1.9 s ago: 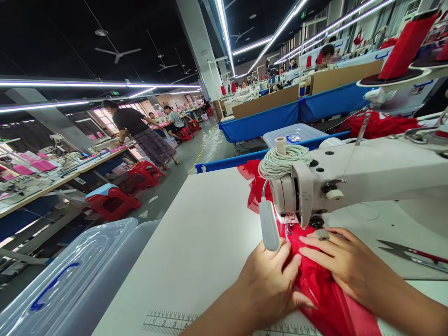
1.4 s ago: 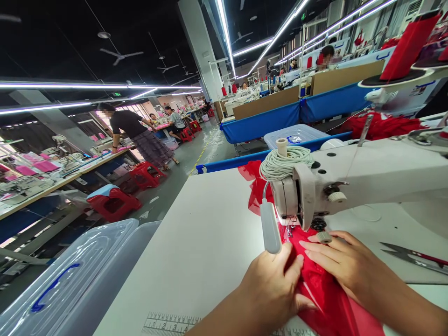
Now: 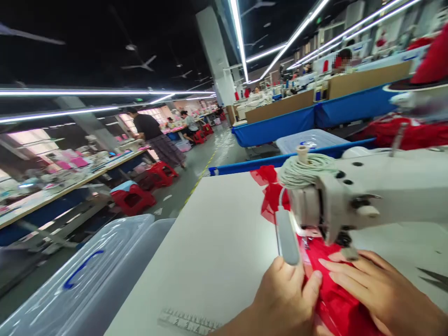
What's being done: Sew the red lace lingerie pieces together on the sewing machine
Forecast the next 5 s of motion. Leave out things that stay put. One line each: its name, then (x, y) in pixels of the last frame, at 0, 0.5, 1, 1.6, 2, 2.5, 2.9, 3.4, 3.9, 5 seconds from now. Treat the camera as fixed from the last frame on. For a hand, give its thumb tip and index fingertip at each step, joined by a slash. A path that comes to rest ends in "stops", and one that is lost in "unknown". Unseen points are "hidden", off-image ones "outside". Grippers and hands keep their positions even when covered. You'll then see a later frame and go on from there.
red lace and mesh lingerie piece: (330, 285) (331, 284) (331, 283) (342, 295) (345, 300) (344, 298) (343, 297) (346, 296) (341, 294) (341, 292)

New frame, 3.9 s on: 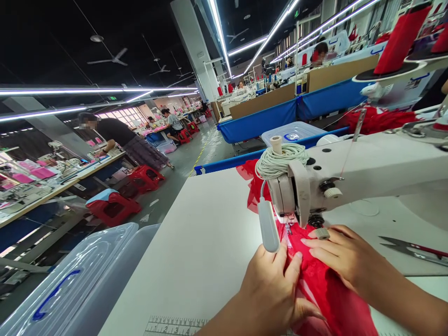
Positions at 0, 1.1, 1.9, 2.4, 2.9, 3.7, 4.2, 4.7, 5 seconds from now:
red lace and mesh lingerie piece: (315, 273) (315, 271) (309, 266) (274, 227) (307, 258) (305, 250) (303, 248) (312, 240) (316, 241)
left hand: (343, 334)/(300, 256) (330, 309)/(296, 248) (302, 270)/(286, 248) (259, 195)/(253, 183) (316, 313)/(310, 321) (301, 269)/(297, 283) (277, 241)/(288, 248) (280, 247)/(289, 252) (285, 241)/(290, 249)
right hand: (325, 249)/(310, 259) (330, 246)/(308, 251) (333, 258)/(300, 247) unknown

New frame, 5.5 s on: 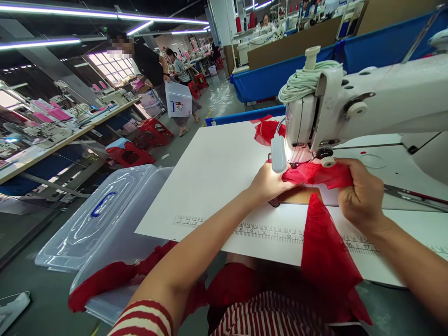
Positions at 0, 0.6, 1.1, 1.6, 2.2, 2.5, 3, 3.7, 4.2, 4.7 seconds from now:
red lace and mesh lingerie piece: (313, 175) (302, 188) (301, 188) (299, 188) (299, 185) (298, 186) (298, 186) (298, 185) (299, 184) (297, 171)
left hand: (295, 183)/(289, 183) (285, 188)/(284, 195) (315, 213)/(297, 192) (317, 230)/(295, 191) (314, 219)/(294, 184) (312, 221)/(293, 184) (317, 236)/(297, 189) (313, 227)/(294, 184) (309, 210)/(293, 190) (288, 176)/(294, 184)
right hand: (344, 183)/(328, 166) (332, 193)/(301, 182) (318, 185)/(303, 190) (323, 190)/(305, 192) (321, 186)/(304, 188) (319, 186)/(303, 188) (334, 194)/(309, 190) (330, 193)/(308, 190) (330, 194)/(307, 190) (311, 184)/(301, 184)

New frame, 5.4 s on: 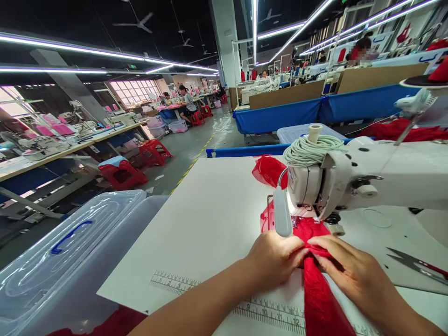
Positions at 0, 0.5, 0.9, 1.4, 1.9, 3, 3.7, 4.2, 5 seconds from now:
red lace and mesh lingerie piece: (307, 235) (304, 237) (305, 237) (305, 237) (305, 238) (303, 234) (300, 231) (297, 226) (300, 224)
left hand: (306, 251)/(298, 258) (331, 298)/(302, 272) (343, 334)/(307, 260) (340, 333)/(303, 260) (344, 334)/(305, 259) (335, 303)/(302, 246) (338, 314)/(303, 242) (337, 305)/(307, 235) (348, 319)/(315, 237)
right hand: (322, 253)/(311, 244) (333, 262)/(315, 260) (332, 261)/(316, 261) (330, 263)/(313, 262) (331, 261)/(316, 264) (329, 251)/(312, 249) (327, 246)/(313, 250) (327, 244)/(309, 242) (327, 259)/(302, 248)

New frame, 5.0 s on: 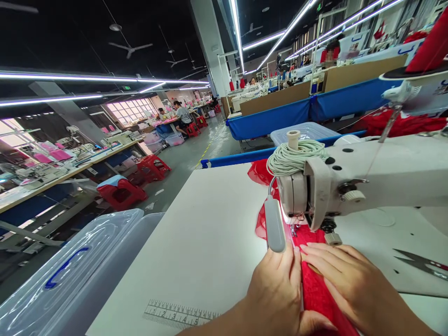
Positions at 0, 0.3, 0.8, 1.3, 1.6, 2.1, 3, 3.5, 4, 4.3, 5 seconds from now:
red lace and mesh lingerie piece: (298, 233) (297, 233) (291, 227) (288, 224) (286, 223) (287, 223) (251, 227) (257, 238) (255, 238) (255, 230) (254, 207)
pointed red lace fabric panel: (326, 306) (326, 306) (326, 306) (326, 306) (326, 306) (326, 306) (326, 306) (326, 306) (326, 306) (326, 306) (271, 284)
left hand: outside/(314, 247) outside/(315, 245) (327, 291)/(303, 240) (294, 276)/(299, 262) (296, 273)/(301, 258) (295, 272)/(296, 260) (278, 311)/(268, 303) (256, 214)/(257, 220) (254, 213)/(257, 222) (249, 224)/(248, 217) (244, 214)/(253, 201)
right hand: (330, 271)/(303, 260) (330, 265)/(304, 259) (328, 257)/(306, 256) (325, 259)/(305, 256) (327, 256)/(302, 250) (329, 256)/(301, 248) (285, 293)/(262, 268) (275, 317)/(251, 287) (275, 320)/(254, 296) (277, 315)/(265, 305) (276, 267)/(278, 280)

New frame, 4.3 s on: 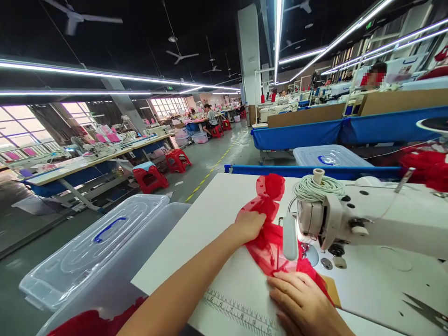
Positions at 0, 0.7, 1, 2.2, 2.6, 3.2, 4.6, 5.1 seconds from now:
red lace and mesh lingerie piece: (270, 238) (272, 219) stops
pointed red lace fabric panel: (322, 289) (270, 267) (272, 289) hidden hidden outside outside outside
left hand: (264, 232)/(263, 226) (261, 223)/(270, 213) (256, 220)/(265, 210) unknown
right hand: (280, 309)/(271, 299) (286, 270)/(285, 282) (287, 267)/(286, 281) unknown

